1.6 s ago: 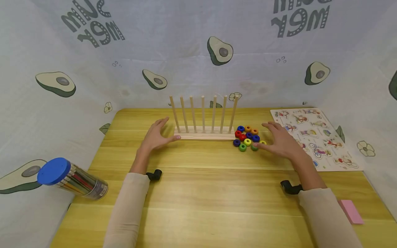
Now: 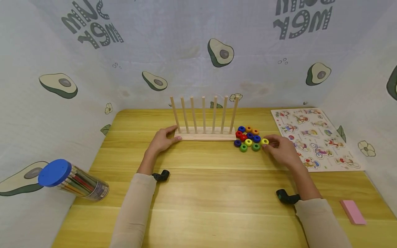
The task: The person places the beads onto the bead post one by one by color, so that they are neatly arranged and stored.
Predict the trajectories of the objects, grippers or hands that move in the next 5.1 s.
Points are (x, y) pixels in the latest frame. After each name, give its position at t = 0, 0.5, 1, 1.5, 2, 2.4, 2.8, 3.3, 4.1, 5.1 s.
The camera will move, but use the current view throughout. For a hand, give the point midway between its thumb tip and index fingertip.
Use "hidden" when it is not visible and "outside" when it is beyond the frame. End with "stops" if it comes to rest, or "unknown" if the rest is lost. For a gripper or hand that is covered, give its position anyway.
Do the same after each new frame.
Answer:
yellow wooden bead: (265, 142) (260, 130) (241, 114) (206, 99) (179, 93) (171, 93) (173, 105) (179, 132) stops
right hand: (272, 141) (268, 129) (248, 115) (213, 100) (184, 93) (176, 93) (175, 96) (193, 96) (254, 119) (258, 140)

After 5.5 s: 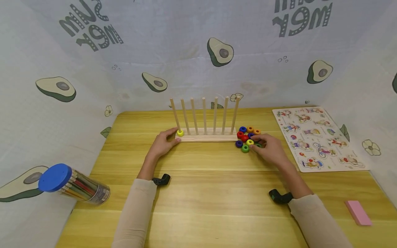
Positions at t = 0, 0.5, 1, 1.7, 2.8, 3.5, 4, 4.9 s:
yellow wooden bead: (250, 143) (250, 143) (253, 131) (228, 103) (170, 95) (180, 130) stops
right hand: (260, 143) (259, 144) (262, 131) (235, 104) (176, 95) (179, 98) (203, 97) (267, 129)

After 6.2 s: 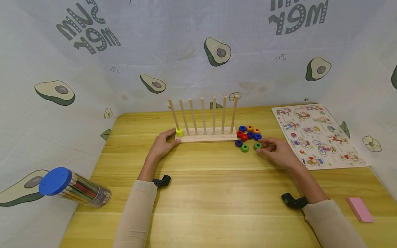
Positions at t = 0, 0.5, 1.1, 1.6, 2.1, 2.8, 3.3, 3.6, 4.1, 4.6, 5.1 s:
green wooden bead: (257, 146) (258, 146) (261, 131) (234, 111) (197, 100) (180, 98) (188, 133) stops
right hand: (266, 146) (266, 146) (268, 132) (243, 111) (204, 100) (186, 98) (187, 99) (194, 98) (225, 100) (252, 121) (257, 141)

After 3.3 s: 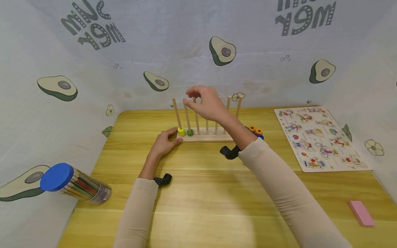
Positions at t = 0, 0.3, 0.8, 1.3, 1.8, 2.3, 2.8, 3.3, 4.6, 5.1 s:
green wooden bead: (247, 148) (247, 148) (247, 148) (247, 148) (247, 148) (247, 148) (247, 148) (248, 148) (212, 97) (189, 93)
right hand: (191, 98) (199, 97) (230, 100) (256, 122) (260, 142) (257, 147) (255, 149) (255, 149) (219, 99) (195, 94)

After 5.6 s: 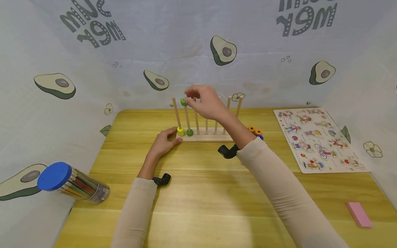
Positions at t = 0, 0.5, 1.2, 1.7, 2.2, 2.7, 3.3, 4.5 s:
green wooden bead: (184, 102) (189, 129) stops
blue wooden bead: (260, 138) (260, 138) (260, 138) (260, 138) (260, 138) (259, 139) (260, 138) (249, 97)
right hand: (191, 97) (195, 95) (239, 106) (265, 123) (272, 133) (271, 136) (268, 139) (257, 96)

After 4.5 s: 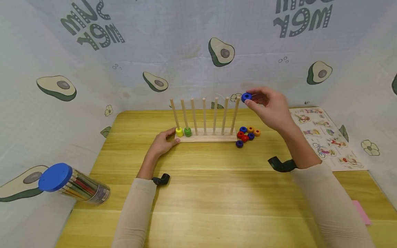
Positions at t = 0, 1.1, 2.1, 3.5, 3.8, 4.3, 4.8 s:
blue wooden bead: (247, 97) (193, 96) (196, 134) stops
right hand: (254, 97) (198, 96) (208, 96) (258, 119) (256, 122) (252, 127) (250, 129)

